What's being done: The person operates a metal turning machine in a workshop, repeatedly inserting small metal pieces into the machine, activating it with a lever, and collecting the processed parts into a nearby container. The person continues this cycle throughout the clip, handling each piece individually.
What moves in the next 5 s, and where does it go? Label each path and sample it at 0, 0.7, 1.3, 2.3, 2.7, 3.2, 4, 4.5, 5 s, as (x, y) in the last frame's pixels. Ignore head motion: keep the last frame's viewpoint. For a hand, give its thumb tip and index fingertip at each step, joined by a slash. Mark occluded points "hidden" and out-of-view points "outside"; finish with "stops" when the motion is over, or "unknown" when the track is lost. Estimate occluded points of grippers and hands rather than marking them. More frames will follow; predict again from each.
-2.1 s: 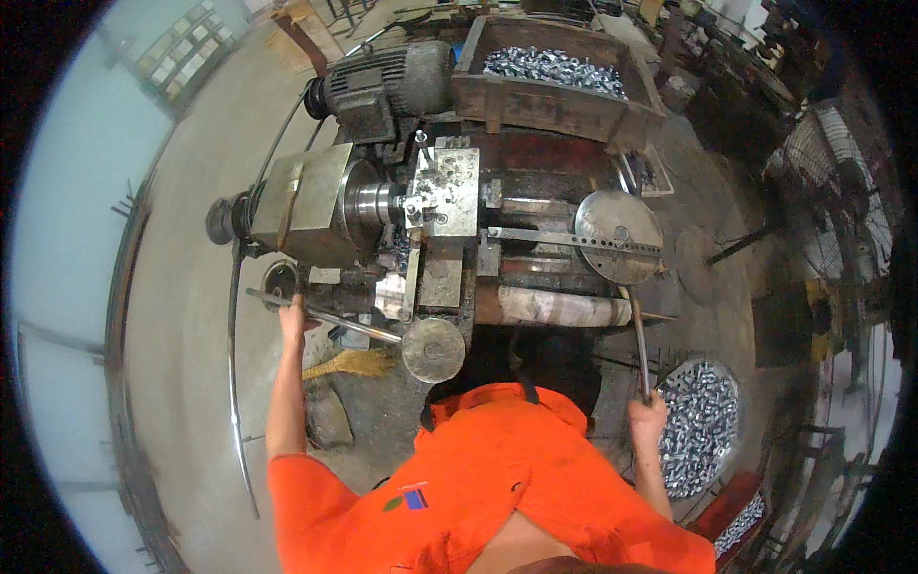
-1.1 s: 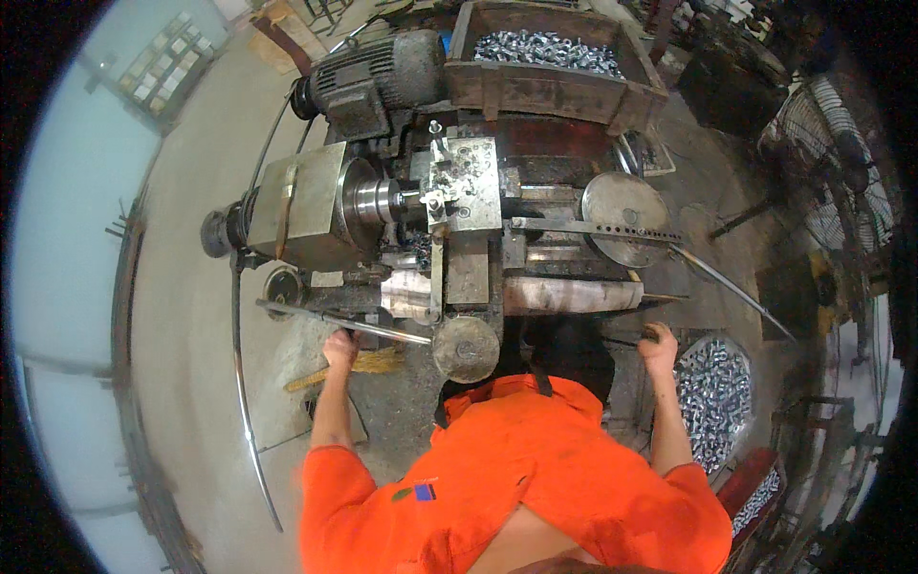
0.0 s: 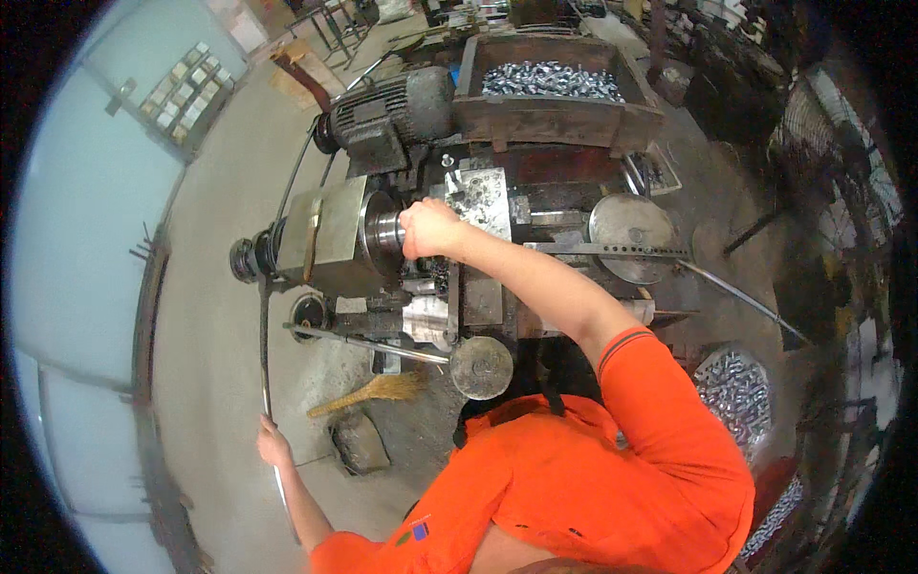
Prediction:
long curved steel clamp lever: (265, 387) (287, 378) (276, 353) (278, 359) (289, 396) (293, 408) (248, 391) (263, 396) (263, 396)
small shiny metal piece: hidden hidden hidden (720, 335) (484, 237) (415, 231) (423, 229) stops
left hand: (264, 415)/(269, 425) (315, 418)/(310, 431) (289, 382)/(289, 383) (291, 382)/(282, 378) (311, 418)/(302, 419) (320, 440)/(310, 445) (252, 418)/(248, 416) (368, 374)/(357, 365) (307, 344)/(313, 348)
right hand: (418, 248)/(418, 235) (419, 245)/(419, 237) (533, 231)/(531, 197) (717, 356)/(714, 341) (515, 267)/(492, 254) (430, 244)/(422, 239) (433, 224)/(433, 217) (676, 275)/(674, 265) (732, 319)/(740, 317)

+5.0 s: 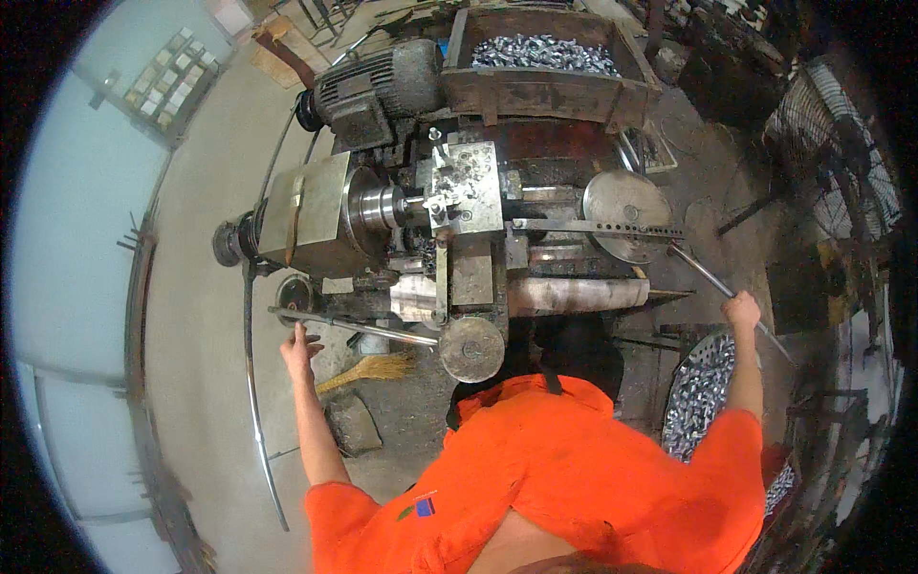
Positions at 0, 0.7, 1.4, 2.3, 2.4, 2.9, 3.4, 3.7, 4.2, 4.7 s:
long curved steel clamp lever: (251, 380) (251, 380) (251, 380) (251, 380) (251, 380) (251, 380) (247, 366) (276, 370) (271, 346) (278, 381)
steel feed lever on large disc: (729, 294) (667, 322) (740, 275) (743, 284) stops
left hand: (298, 322)/(304, 326) (320, 307)/(327, 318) (316, 308)/(323, 312) (377, 346)/(364, 346) (376, 347)/(365, 345) (249, 386)/(235, 379) (258, 380)/(251, 394) (298, 389)/(289, 400) (296, 372)/(278, 374) (397, 299)/(393, 290)
right hand: (730, 305)/(737, 302) (666, 374)/(669, 373) (723, 274)/(745, 254) (661, 289)/(660, 272) (644, 261)/(642, 241) (417, 218)/(420, 209) (414, 225)/(412, 215) (411, 224)/(411, 212) (534, 91)/(530, 64) (657, 328)/(662, 307)

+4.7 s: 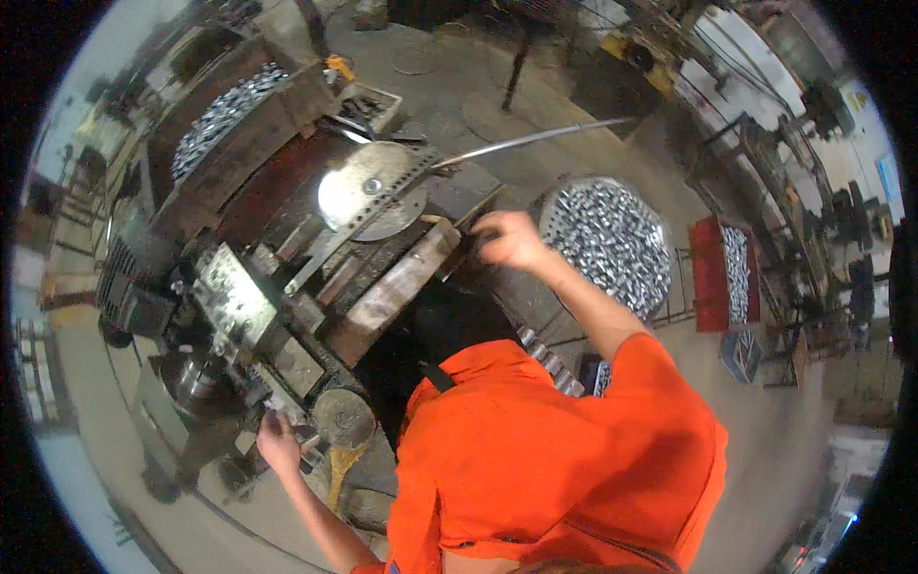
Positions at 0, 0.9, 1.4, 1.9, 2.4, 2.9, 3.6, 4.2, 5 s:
long curved steel clamp lever: (251, 534) (251, 534) (251, 534) (251, 534) (298, 548) (285, 531) (270, 552) stops
steel feed lever on large disc: (531, 139) (531, 139) (531, 139) (531, 139) (531, 139) (531, 139) (531, 139) (545, 136) (496, 218)
sliding steel tool block: (235, 296) (235, 296) (235, 296) (235, 296) (235, 296) (235, 296) (235, 296) (265, 260) (237, 294)
small shiny metal piece: hidden (563, 204) (322, 347) (263, 399) (215, 336) (209, 345) stops
left hand: (279, 417)/(272, 412) (292, 408)/(287, 406) (293, 370)/(307, 356) (284, 420)/(283, 410) (327, 552)/(326, 561) (318, 547)/(318, 554) (298, 474)/(291, 476) (292, 476)/(286, 476) outside
right hand: (485, 252)/(477, 229) (560, 208)/(567, 203) (371, 345)/(334, 347) (311, 388)/(281, 395) (232, 339)/(226, 337) (222, 352)/(224, 340) (314, 286)/(299, 276) (534, 150)/(530, 129) (545, 268)/(548, 255)

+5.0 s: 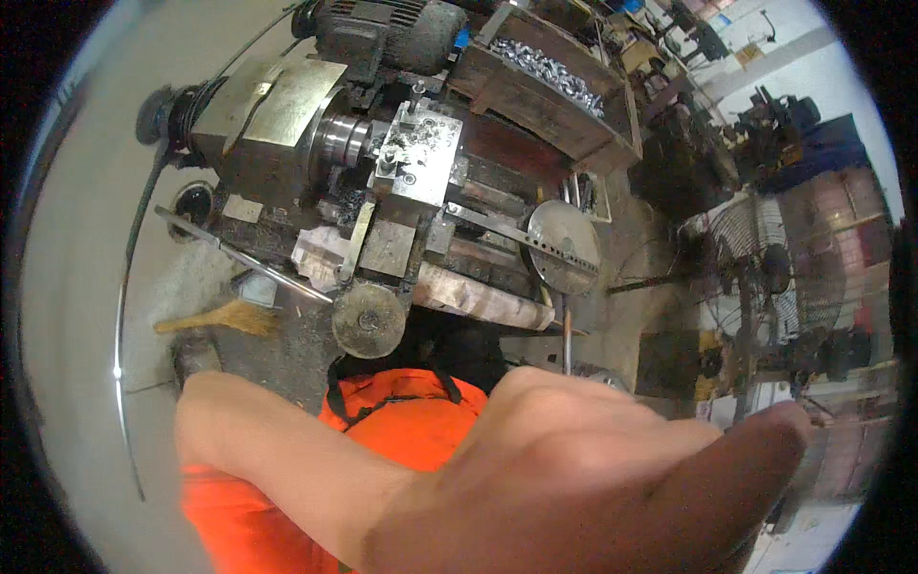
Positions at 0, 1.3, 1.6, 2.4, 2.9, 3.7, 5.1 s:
long curved steel clamp lever: (122, 301) (122, 301) (122, 301) (119, 282) (149, 277) (134, 239) (155, 306)
steel feed lever on large disc: (567, 342) (632, 336) stops
small shiny metal piece: (374, 145) (374, 145) (374, 145) (334, 146) (458, 97) hidden hidden
small shiny metal piece: hidden hidden hidden hidden hidden (608, 400) (367, 144)
left hand: (650, 568)/(657, 521) (249, 279)/(237, 279) (258, 287)/(243, 288) (115, 315)/(108, 326) (156, 326)/(145, 325) (146, 266)/(148, 268) (172, 362)/(155, 352)
right hand: (551, 400)/(559, 396) (553, 357)/(564, 341) (549, 343)/(555, 328) (334, 176)/(338, 161) (433, 123)/(443, 117) (599, 401)/(603, 402) (372, 166)/(374, 160)

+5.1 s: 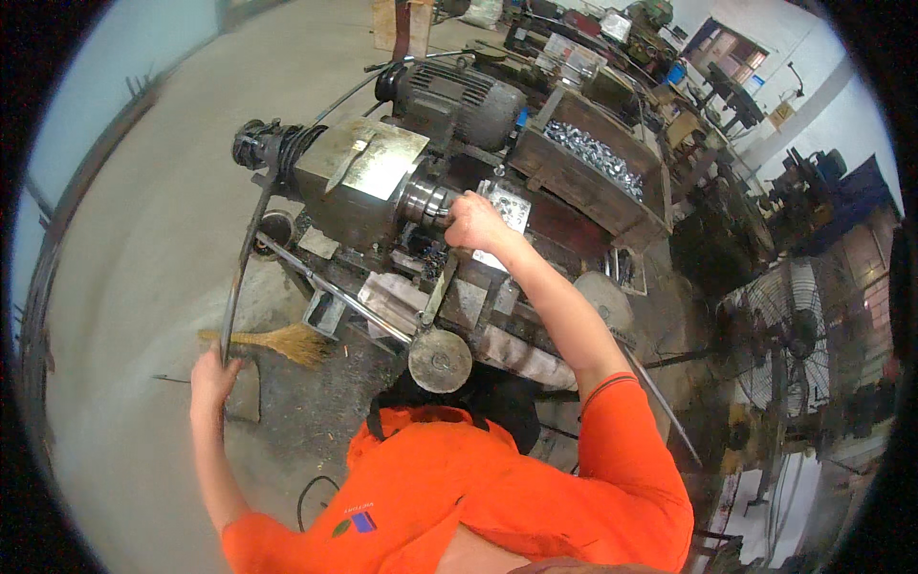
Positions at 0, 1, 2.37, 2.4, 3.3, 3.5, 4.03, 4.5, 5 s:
long curved steel clamp lever: (229, 309) (173, 285) (206, 279) (206, 279) (206, 279) (206, 279) (206, 279) (206, 279) (231, 282)
steel feed lever on large disc: (663, 405) (663, 405) (596, 409) (596, 408) (664, 395) stops
left hand: (235, 362)/(219, 349) (162, 310)/(155, 301) (293, 253)/(293, 264) (292, 254)/(293, 265) (274, 255)/(285, 266) (308, 310)/(294, 305) (317, 323)/(303, 317) (226, 271)/(228, 262) (235, 328)/(216, 337)
right hand: (457, 231)/(458, 226) (451, 223)/(455, 214) (581, 456)/(587, 456) (579, 456)/(584, 456) (629, 391)/(657, 374) (585, 414)/(606, 393) (588, 389)/(594, 377) (464, 237)/(465, 220) (434, 233)/(438, 223)

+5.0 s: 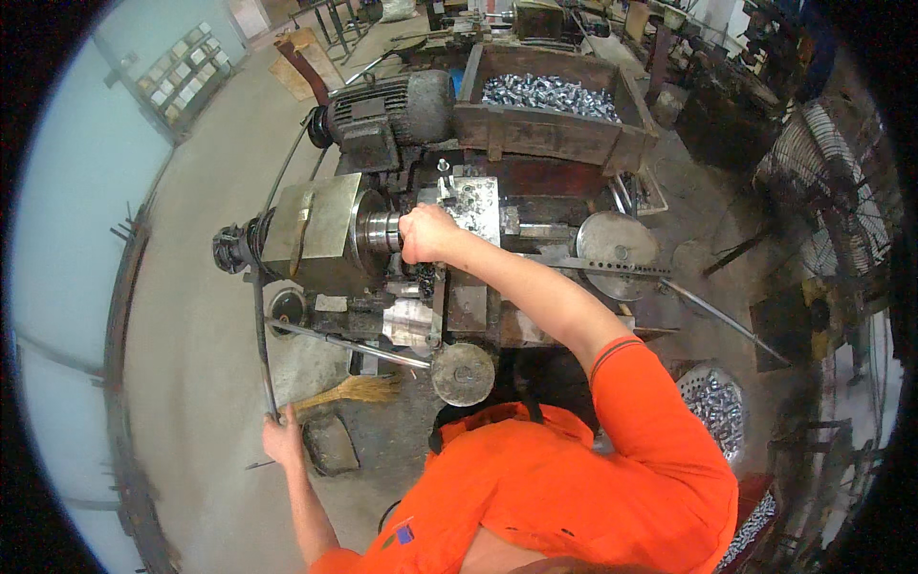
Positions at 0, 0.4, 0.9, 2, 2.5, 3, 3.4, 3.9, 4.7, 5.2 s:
long curved steel clamp lever: (265, 373) (260, 349) (251, 355) (261, 352) (271, 397) (271, 397) (271, 397) (275, 399) (231, 385) (231, 385)
small shiny metal piece: hidden hidden hidden (695, 372) (603, 312) (470, 318) (421, 243) (405, 225) (412, 230) (412, 230)
left hand: (288, 407)/(277, 420) (282, 381)/(278, 383) (264, 376)/(265, 382) (274, 371)/(272, 375) (368, 322)/(366, 303) (487, 314)/(484, 302) (329, 337)/(316, 302) (296, 424)/(282, 423) (288, 368)/(276, 366) (342, 364)/(337, 357)
right hand: (415, 252)/(416, 240) (522, 138)/(521, 110) (648, 358)/(654, 340) (694, 368)/(700, 369) (625, 337)/(605, 325) (513, 347)/(490, 330) (445, 258)/(434, 250) (412, 231)/(421, 226) (480, 248)/(477, 235) (702, 309)/(708, 289)

